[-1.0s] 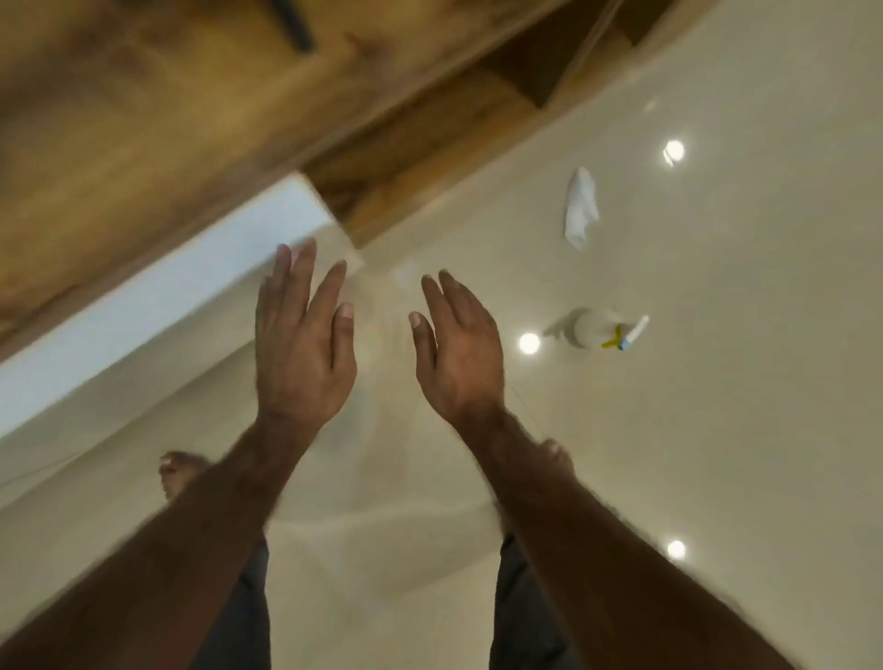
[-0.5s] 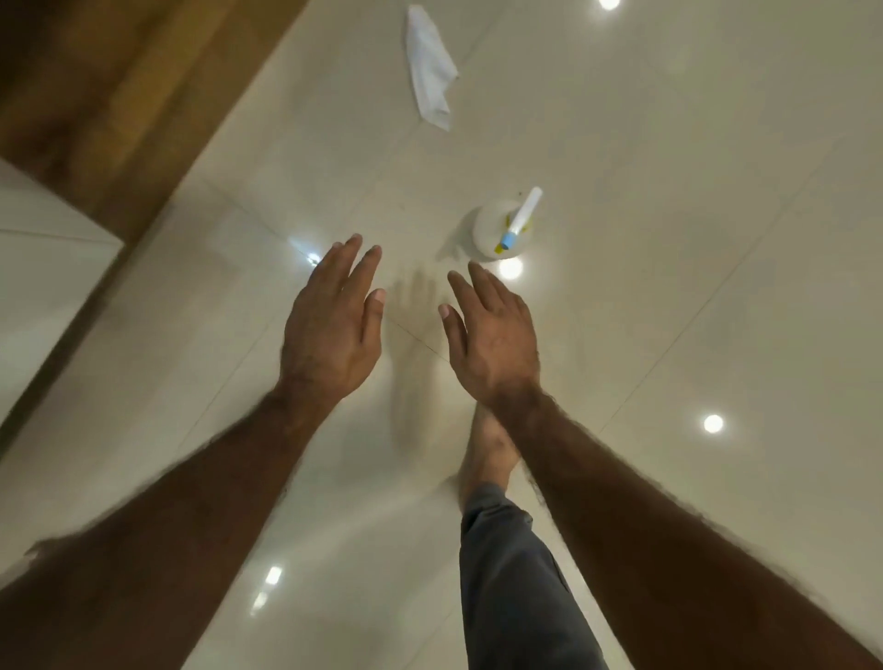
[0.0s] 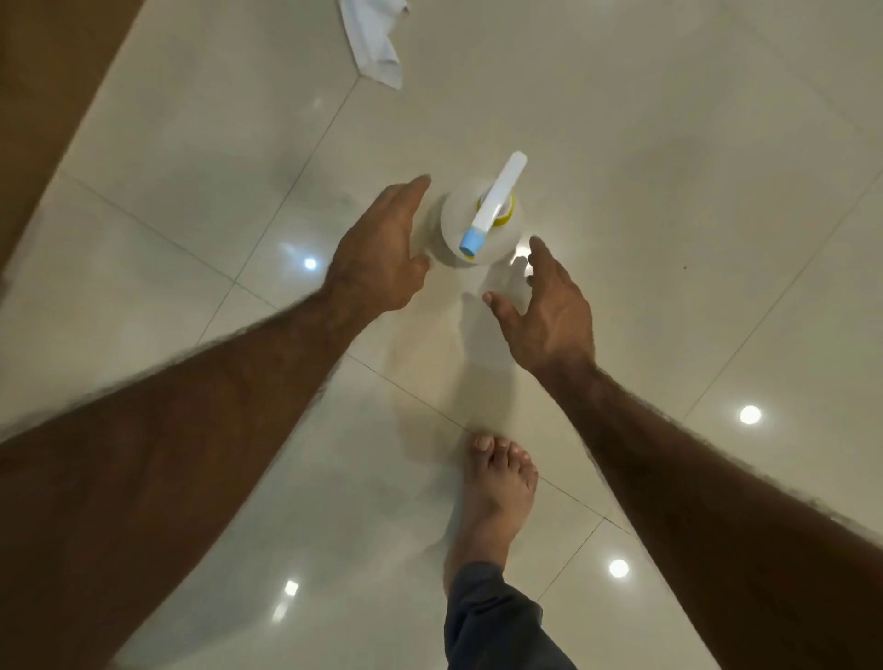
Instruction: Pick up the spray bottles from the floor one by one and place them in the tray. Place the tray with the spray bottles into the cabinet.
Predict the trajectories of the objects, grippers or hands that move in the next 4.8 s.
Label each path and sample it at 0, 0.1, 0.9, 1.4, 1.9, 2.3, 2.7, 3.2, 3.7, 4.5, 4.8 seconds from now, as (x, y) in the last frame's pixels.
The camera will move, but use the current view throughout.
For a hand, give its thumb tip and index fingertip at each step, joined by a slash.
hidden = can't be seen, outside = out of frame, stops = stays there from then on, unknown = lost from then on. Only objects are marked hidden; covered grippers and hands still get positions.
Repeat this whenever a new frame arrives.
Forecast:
spray bottle with white head, blue nozzle and yellow trigger: (484, 218) (484, 218) (186, 234) hidden hidden hidden hidden hidden hidden outside hidden
left hand: (432, 263)/(418, 177) (455, 259)/(436, 162) (172, 367)/(80, 165) unknown
right hand: (485, 290)/(535, 238) (476, 280)/(531, 219) (190, 352)/(255, 180) unknown

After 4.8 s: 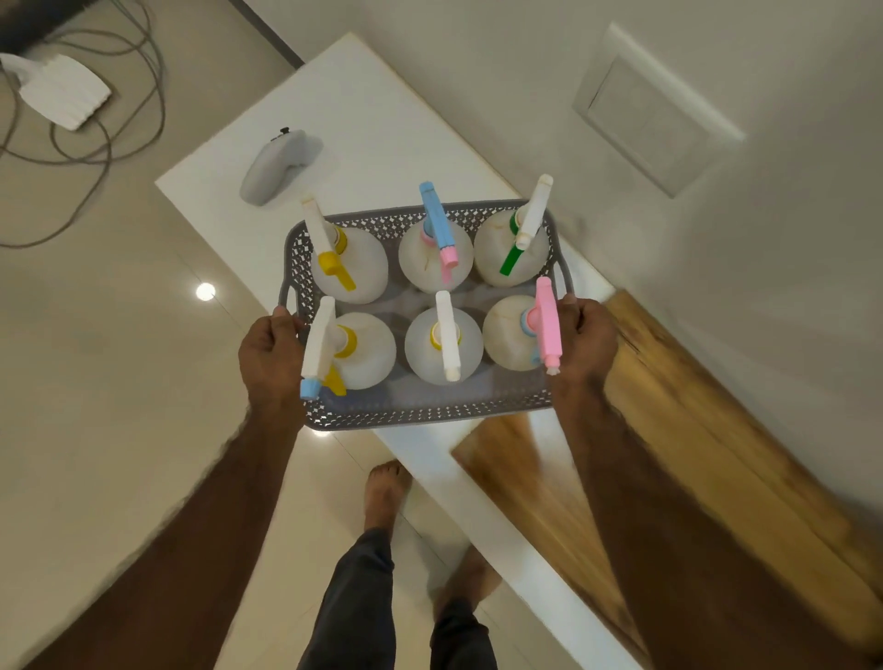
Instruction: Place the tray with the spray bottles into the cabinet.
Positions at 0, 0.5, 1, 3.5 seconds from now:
spray bottle with white head, blue nozzle and yellow trigger: (352, 349) (394, 544) outside outside
gray perforated tray with spray bottles: (425, 315) (471, 485) outside outside
left hand: (279, 318)/(302, 341) (315, 498)/(341, 528) outside outside
right hand: (574, 305)/(557, 322) (675, 516)/(645, 517) outside outside

